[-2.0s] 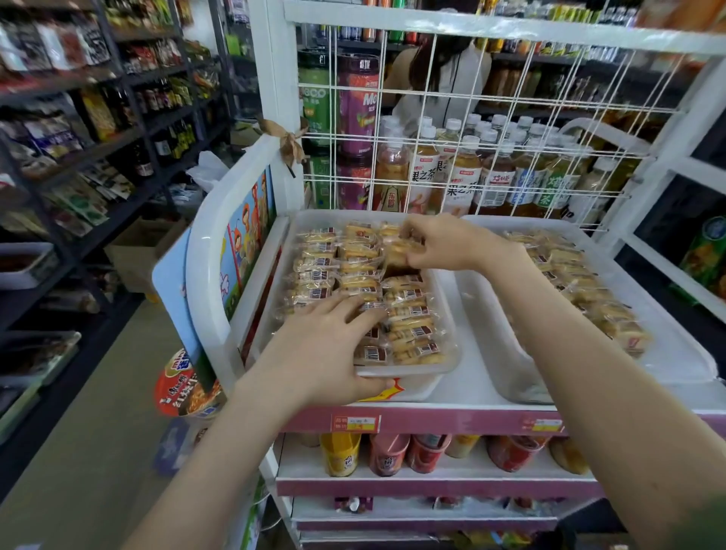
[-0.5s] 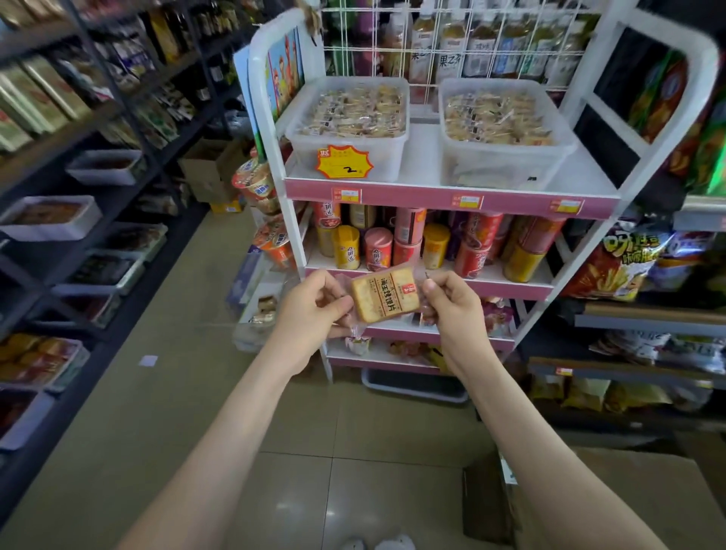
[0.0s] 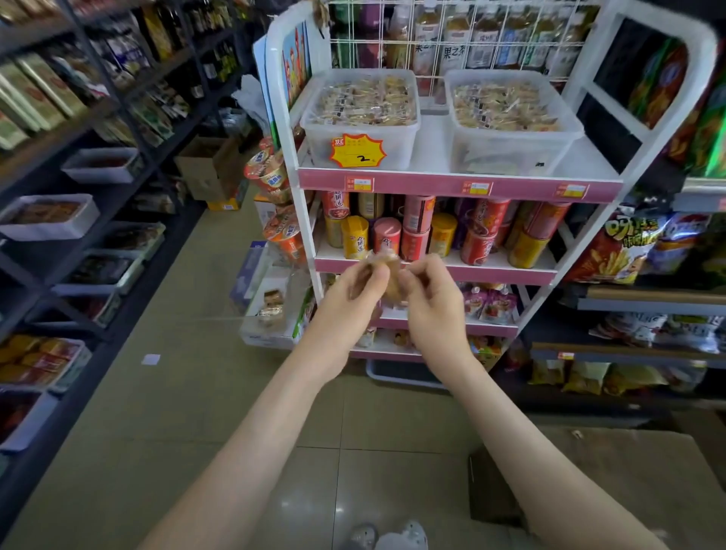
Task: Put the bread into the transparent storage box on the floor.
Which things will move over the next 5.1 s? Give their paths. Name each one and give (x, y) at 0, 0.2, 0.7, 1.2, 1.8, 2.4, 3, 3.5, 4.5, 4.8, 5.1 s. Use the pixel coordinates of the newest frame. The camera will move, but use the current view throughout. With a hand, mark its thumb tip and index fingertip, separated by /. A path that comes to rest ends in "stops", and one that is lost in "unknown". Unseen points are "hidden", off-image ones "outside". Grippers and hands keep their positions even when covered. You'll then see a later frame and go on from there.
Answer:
wrapped bread slice packet: (389, 279) (363, 262) (375, 265) (410, 194) (420, 37) (402, 76) (395, 84) (395, 84) hidden hidden hidden
wrapped bread slice packet: hidden hidden hidden hidden hidden hidden (392, 91) (393, 91) (409, 109) (404, 201) (400, 235)
left hand: (392, 266)/(392, 261) (374, 267)/(374, 256) (369, 276)/(370, 235) (410, 204)/(411, 174) (366, 71)/(385, 63) (395, 95)/(389, 88) (385, 91)/(380, 77) (389, 101)/(387, 92) (385, 120)/(388, 112) (376, 217)/(376, 209) (372, 246)/(375, 222)
right hand: (402, 274)/(398, 282) (382, 289)/(370, 289) (420, 250)/(405, 247) (423, 197)/(427, 158) (426, 46)/(424, 32) (409, 85)/(395, 67) (394, 87)/(390, 88) (401, 89)/(401, 91) (434, 104)/(431, 111) (433, 196)/(424, 206) (438, 232)/(428, 241)

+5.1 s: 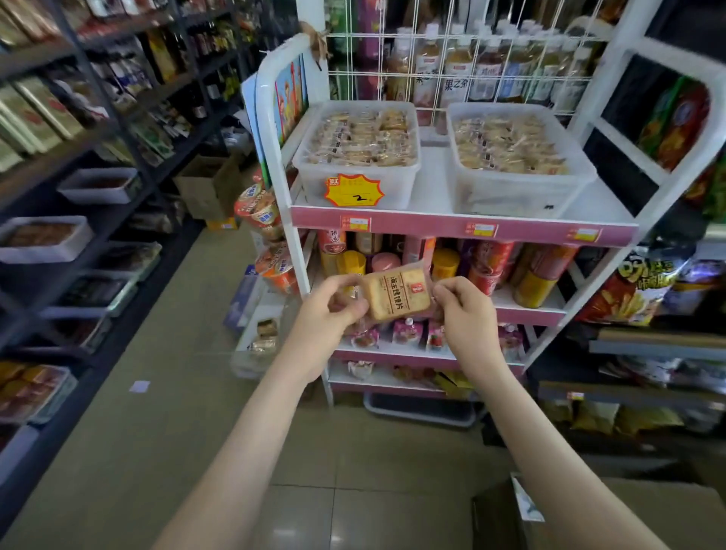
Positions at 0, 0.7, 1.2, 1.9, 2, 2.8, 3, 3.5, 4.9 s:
wrapped bread slice packet: (397, 291) (380, 298) (343, 286) (362, 322) (364, 325) (387, 293) (393, 285) (414, 185) (394, 121)
left hand: (366, 304)/(369, 278) (344, 304)/(344, 269) (345, 284)/(348, 262) (324, 293)/(349, 275) (327, 295)/(350, 277) (344, 269)/(369, 275) (350, 266)/(374, 272) (390, 147)/(394, 187) (393, 134)/(383, 118)
right hand: (440, 287)/(428, 297) (428, 297)/(412, 301) (360, 313)/(344, 302) (399, 297)/(390, 301) (401, 299)/(391, 305) (427, 306)/(420, 282) (434, 297)/(428, 281) (404, 219)/(428, 152) (401, 121)/(390, 117)

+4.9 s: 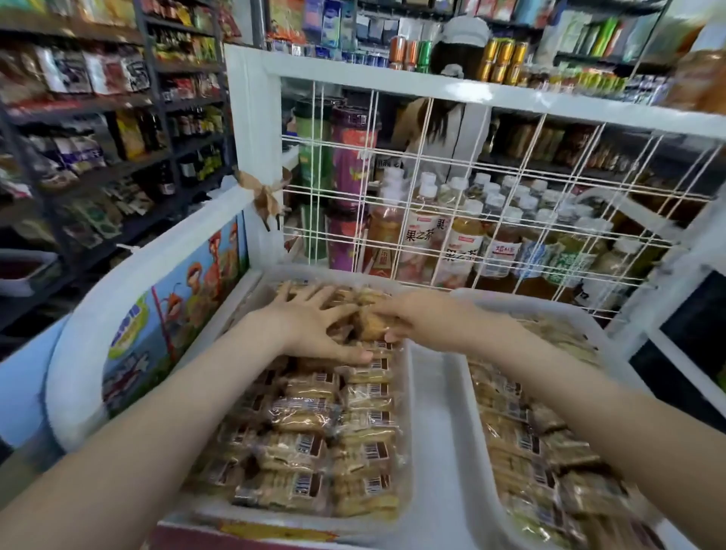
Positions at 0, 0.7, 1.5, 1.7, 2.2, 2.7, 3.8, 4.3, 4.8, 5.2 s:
wrapped bread slice packet: hidden (369, 315) (371, 304) (387, 285) (435, 454) outside hidden hidden hidden hidden
left hand: (368, 357)/(356, 302) (373, 330)/(360, 285) (372, 329)/(347, 282) (373, 328)/(347, 282) (383, 437)/(387, 408) outside unknown
right hand: (383, 326)/(366, 312) (379, 314)/(373, 294) (385, 313)/(374, 287) (400, 295)/(395, 266) (484, 462)/(462, 436) outside outside unknown

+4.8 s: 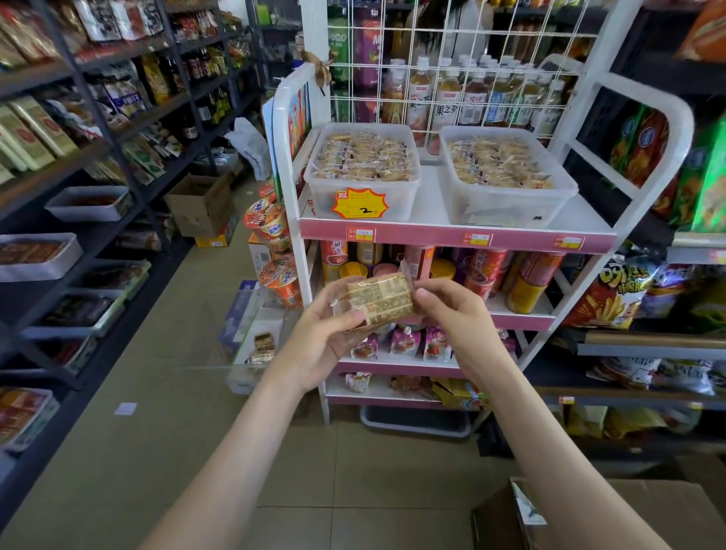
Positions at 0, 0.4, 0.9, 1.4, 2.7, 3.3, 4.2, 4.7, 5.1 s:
wrapped bread slice packet: (379, 299) (381, 298) (414, 272) (457, 120) (390, 136) (396, 140) (396, 140) hidden hidden
wrapped bread slice packet: hidden hidden hidden hidden hidden (390, 139) (404, 99) (411, 188) (405, 271)
left hand: (373, 317)/(368, 281) (365, 316)/(366, 278) (402, 284)/(399, 257) (433, 125)/(447, 109) (387, 118)/(388, 127) (389, 140)/(371, 126) (391, 123)/(371, 118) (385, 192)/(386, 192) (375, 274)/(383, 274)
right hand: (419, 295)/(408, 286) (420, 294)/(411, 295) (448, 287)/(444, 256) (443, 141)/(450, 116) (393, 143)/(386, 136) (388, 135)/(390, 132) (409, 87)/(411, 86) (432, 177)/(427, 180) (435, 261)/(421, 272)

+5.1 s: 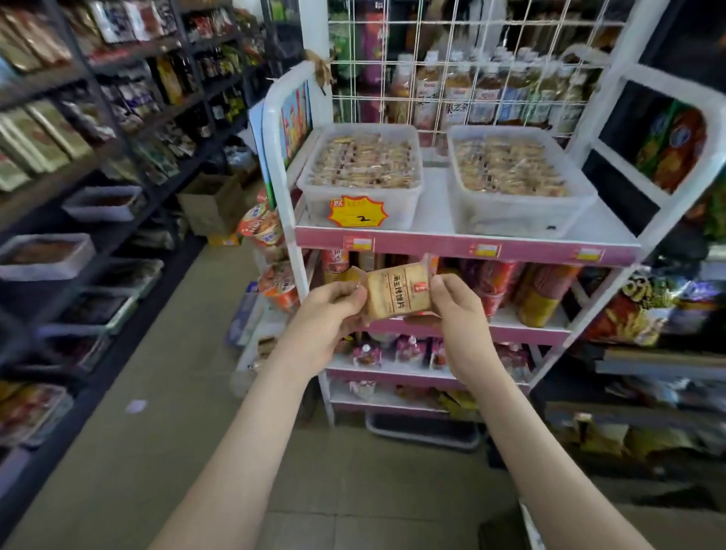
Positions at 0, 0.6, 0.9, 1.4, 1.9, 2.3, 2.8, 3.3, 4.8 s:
wrapped bread slice packet: (398, 290) (345, 301) (354, 291) (322, 299) (324, 315) (336, 324) (359, 320) (445, 218) (392, 145)
left hand: (365, 293)/(373, 294) (303, 302)/(305, 286) (318, 290)/(311, 276) (301, 303)/(317, 283) (296, 321)/(303, 300) (307, 330)/(305, 310) (318, 318)/(317, 323) (445, 209)/(440, 214) (394, 150)/(375, 132)
right hand: (432, 279)/(416, 291) (392, 290)/(375, 304) (395, 274)/(384, 291) (363, 290)/(359, 265) (362, 313)/(349, 306) (376, 322)/(364, 315) (402, 314)/(397, 300) (433, 239)/(437, 193) (394, 135)/(391, 128)

